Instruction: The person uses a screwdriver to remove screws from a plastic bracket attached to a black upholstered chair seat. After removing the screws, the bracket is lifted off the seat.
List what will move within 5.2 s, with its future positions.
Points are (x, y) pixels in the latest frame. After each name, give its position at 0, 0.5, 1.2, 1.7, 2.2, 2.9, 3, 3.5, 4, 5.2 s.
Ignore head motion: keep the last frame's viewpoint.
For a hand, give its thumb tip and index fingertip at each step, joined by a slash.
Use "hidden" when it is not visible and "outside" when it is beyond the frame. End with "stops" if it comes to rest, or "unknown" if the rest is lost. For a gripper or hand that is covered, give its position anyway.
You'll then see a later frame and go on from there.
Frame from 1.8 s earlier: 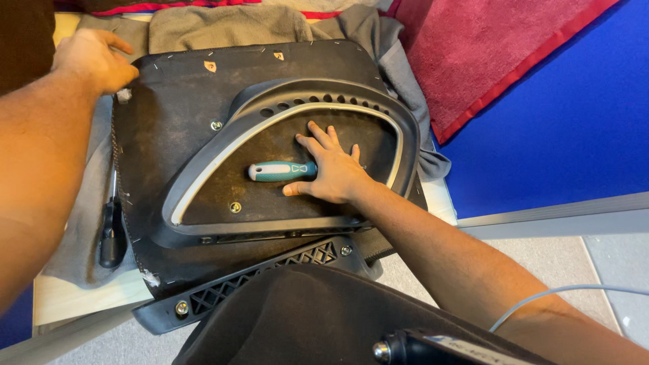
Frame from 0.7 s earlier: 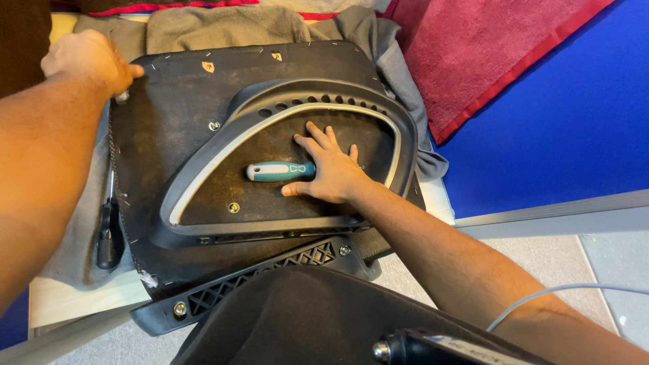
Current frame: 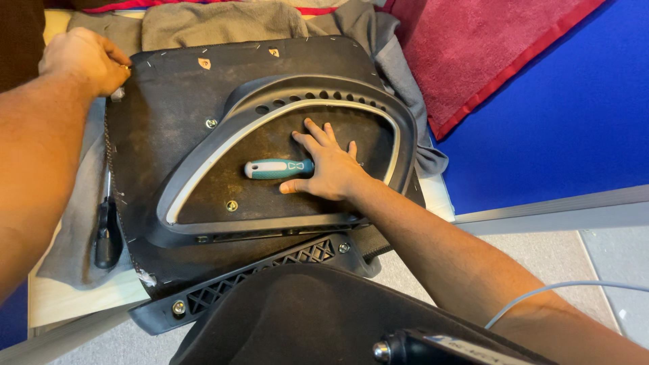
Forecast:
small brass-colored screw: hidden hidden hidden (105, 32) (186, 55) (191, 58) (192, 58) (195, 60) (200, 63) (203, 65)
left hand: (122, 73)/(123, 62) (126, 70)/(107, 64) (132, 72)/(111, 69) (100, 28)/(106, 32) (183, 53)/(188, 57) (193, 64)/(195, 72) (194, 58)/(191, 72) (192, 59)/(183, 49) (198, 57)/(195, 54) (204, 68)/(195, 60)

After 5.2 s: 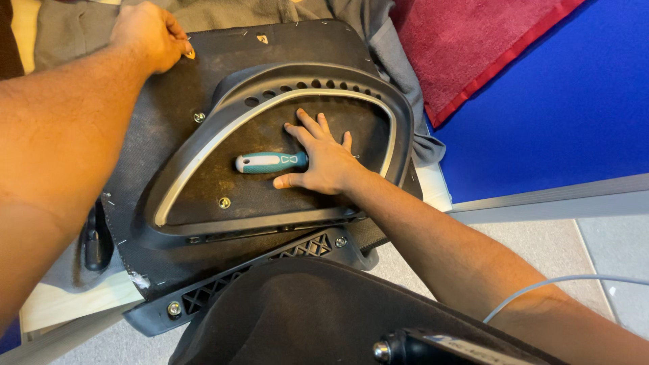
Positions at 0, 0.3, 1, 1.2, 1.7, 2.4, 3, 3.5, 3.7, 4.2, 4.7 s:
left hand: (188, 51)/(179, 43) (192, 50)/(178, 43) (192, 46)/(174, 42) (187, 48)/(186, 38) (189, 49)/(183, 41) (191, 60)/(190, 47) (193, 50)/(175, 37) (188, 55)/(190, 31) (192, 55)/(179, 43) (189, 57)/(194, 38) (190, 49)/(179, 38)

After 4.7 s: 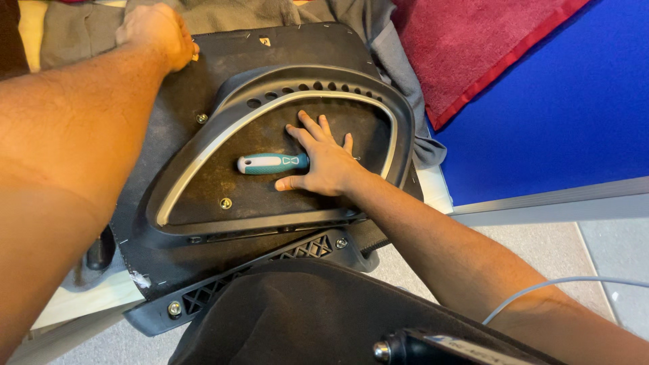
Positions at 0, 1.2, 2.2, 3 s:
left hand: (194, 50)/(184, 39) (188, 56)/(183, 46) (188, 54)/(200, 47) (190, 55)/(198, 49)

